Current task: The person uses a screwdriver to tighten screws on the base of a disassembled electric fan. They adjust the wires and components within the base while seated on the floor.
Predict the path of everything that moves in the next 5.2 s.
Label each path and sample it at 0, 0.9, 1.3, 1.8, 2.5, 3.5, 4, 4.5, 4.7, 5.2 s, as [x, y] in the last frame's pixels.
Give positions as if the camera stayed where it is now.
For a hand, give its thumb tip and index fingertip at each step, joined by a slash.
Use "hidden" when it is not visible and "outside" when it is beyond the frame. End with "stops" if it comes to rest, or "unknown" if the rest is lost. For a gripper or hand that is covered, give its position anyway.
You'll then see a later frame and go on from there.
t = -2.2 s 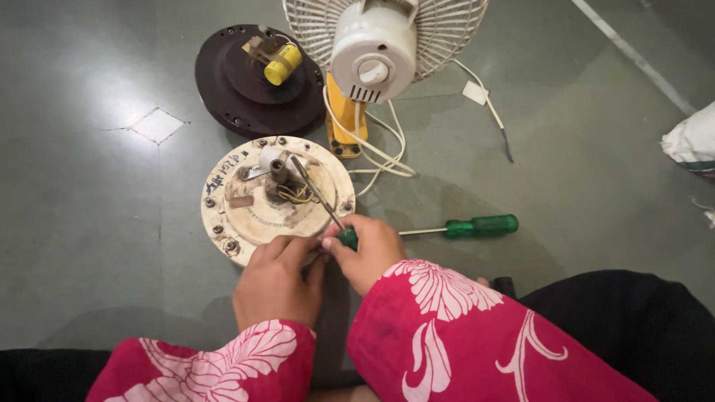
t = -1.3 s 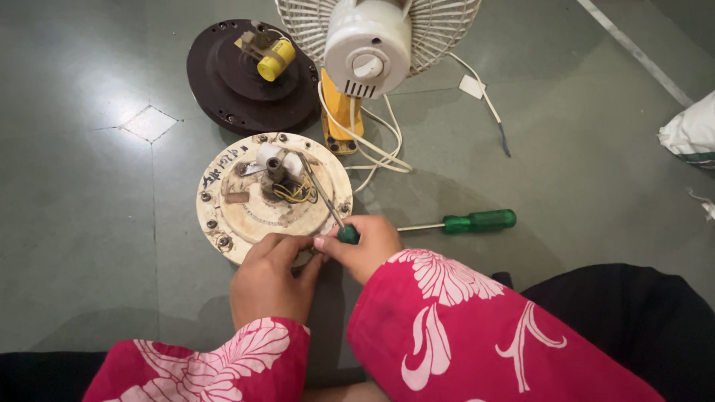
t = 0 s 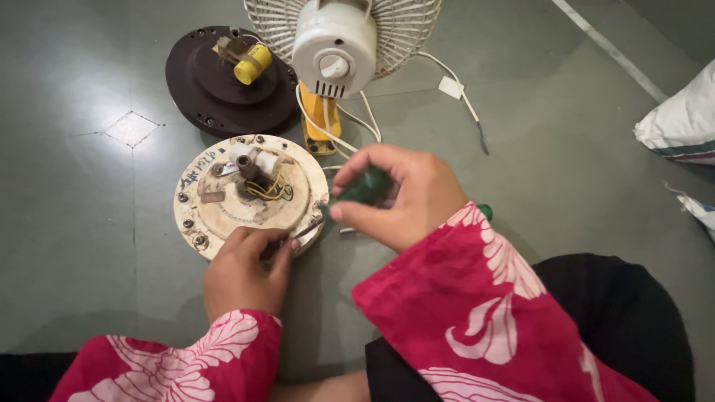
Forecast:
dark green-handled screwdriver: [346, 199] [324, 191] [322, 192] [323, 184] [316, 192] [308, 201] [292, 195] [299, 183] [294, 185] [304, 187]
right hand: [336, 214]/[342, 188] [300, 191]/[323, 168] [293, 193]/[319, 171] [294, 189]/[318, 150] [294, 197]/[307, 161] [285, 205]/[298, 171] [261, 201]/[281, 164] [281, 197]/[273, 150] [269, 198]/[271, 159] [263, 198]/[300, 174]

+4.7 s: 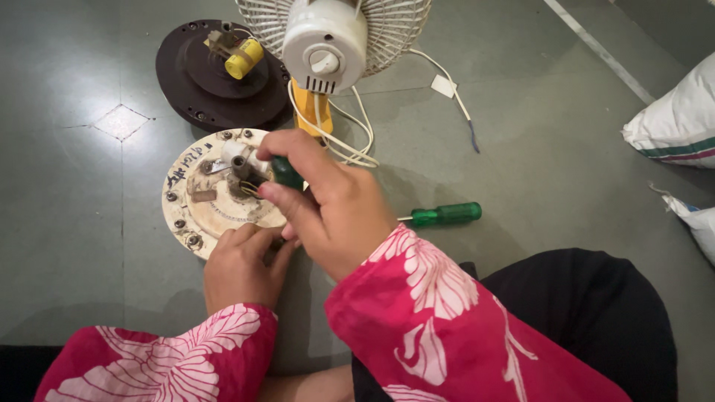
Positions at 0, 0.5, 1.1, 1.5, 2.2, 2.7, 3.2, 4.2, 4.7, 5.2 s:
dark green-handled screwdriver: [286, 175] [296, 177] [303, 184] [289, 186] [287, 172] [312, 177] [271, 177] [295, 175] [294, 171] [287, 176]
left hand: [293, 244]/[281, 238] [294, 243]/[286, 231] [290, 238]/[281, 231] [291, 238]/[281, 234] [298, 241]/[283, 229] [289, 238]/[278, 232] [292, 233]/[279, 225] stops
right hand: [260, 188]/[263, 148] [254, 188]/[292, 165] [257, 190]/[274, 124] [292, 189]/[254, 133] [250, 187]/[277, 155] [268, 167]/[298, 151] [266, 177]/[239, 126] [265, 176]/[297, 143] [287, 171]/[285, 135] [295, 182]/[268, 130]

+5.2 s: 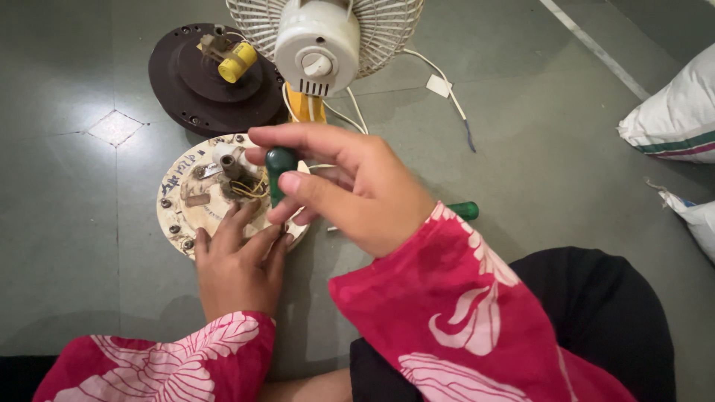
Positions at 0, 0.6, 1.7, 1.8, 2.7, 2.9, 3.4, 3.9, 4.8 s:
right hand: [287, 187]/[260, 135] [285, 173]/[263, 130] [272, 168]/[263, 146] [270, 181]/[287, 160] [278, 153]/[264, 146] [266, 178]/[309, 163] [257, 175]/[297, 158] [267, 168]/[299, 154] [272, 163]/[265, 150]

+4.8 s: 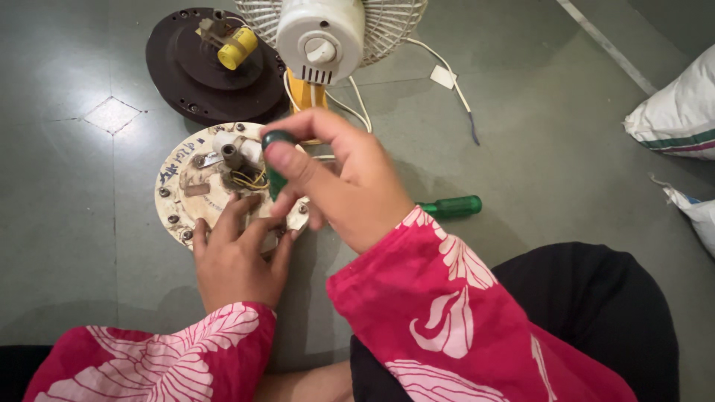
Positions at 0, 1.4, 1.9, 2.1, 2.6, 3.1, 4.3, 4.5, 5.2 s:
dark green-handled screwdriver: [276, 174] [296, 167] [310, 162] [298, 171] [295, 165] [293, 171] [312, 178] [306, 168] [296, 177]
right hand: [276, 152]/[268, 139] [314, 125]/[276, 133] [334, 111]/[303, 120] [290, 154]/[309, 152] [306, 127]/[281, 131] [281, 160]/[294, 133] [284, 159]/[333, 155] [299, 157]/[305, 125] [289, 169]/[292, 129]

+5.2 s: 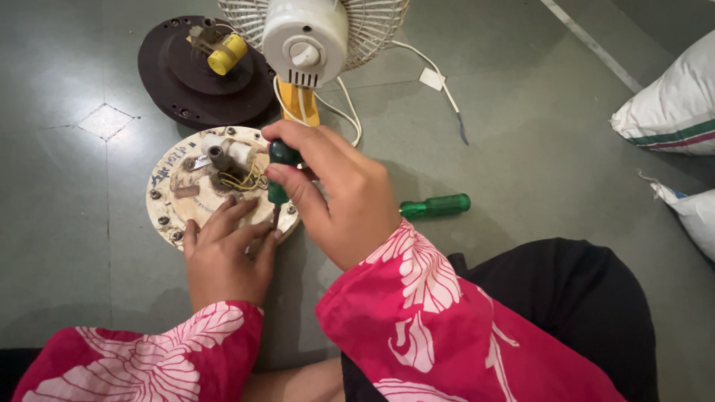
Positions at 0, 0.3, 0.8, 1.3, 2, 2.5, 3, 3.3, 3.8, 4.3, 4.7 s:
dark green-handled screwdriver: [279, 176] [284, 174] [266, 178] [266, 174] [273, 167] [222, 136] [257, 116] [264, 130] [228, 150] [230, 131] [230, 130]
small metal screw: hidden hidden hidden hidden hidden hidden [189, 152] [189, 152] [189, 152] [189, 152] [187, 137]
left hand: [274, 236]/[270, 229] [276, 237]/[271, 225] [276, 239]/[267, 230] [272, 239]/[267, 224] [275, 234]/[268, 222] [253, 229]/[241, 202] [157, 186]/[152, 170] [189, 186]/[175, 162] [216, 190]/[202, 179] [205, 163]/[202, 173] [172, 145]/[177, 133]
right hand: [272, 169]/[273, 130] [274, 165]/[286, 135] [250, 174]/[264, 139] [244, 188]/[268, 153] [247, 173]/[280, 149] [203, 140]/[206, 104] [228, 128]/[236, 127] [235, 148]/[239, 137] [221, 173]/[204, 145] [212, 144]/[225, 128] [189, 147]/[194, 134]

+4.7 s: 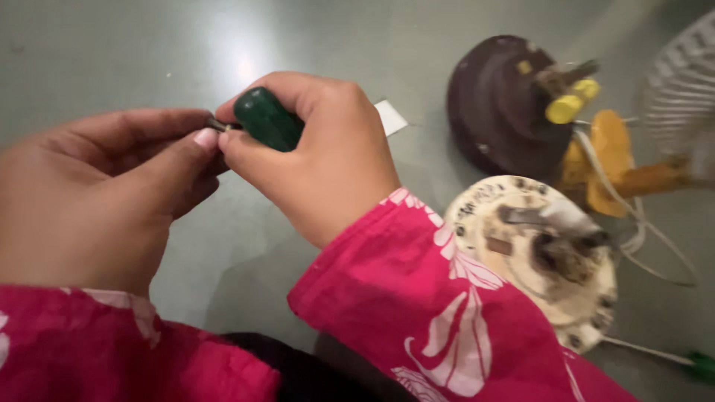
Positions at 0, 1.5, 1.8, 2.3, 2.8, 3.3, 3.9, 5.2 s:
dark green-handled screwdriver: [268, 119] [303, 229] [305, 234] [304, 231] [307, 229] [305, 235] [312, 228] [318, 226]
small metal screw: [218, 125] [263, 239] [270, 242] [269, 241] [265, 236] [261, 244] [268, 239] hidden
left hand: [201, 133]/[204, 120] [254, 249]/[255, 231] [258, 253]/[261, 237] [258, 254]/[260, 234] [251, 246]/[256, 228] [242, 243]/[256, 237] [260, 248]/[261, 237] [265, 249]/[265, 235]
right hand: [223, 136]/[227, 122] [267, 249]/[272, 239] [273, 253]/[271, 238] [269, 255]/[276, 238] [268, 251]/[272, 232] [267, 254]/[264, 234] [275, 234]/[272, 230] [276, 234]/[275, 231]

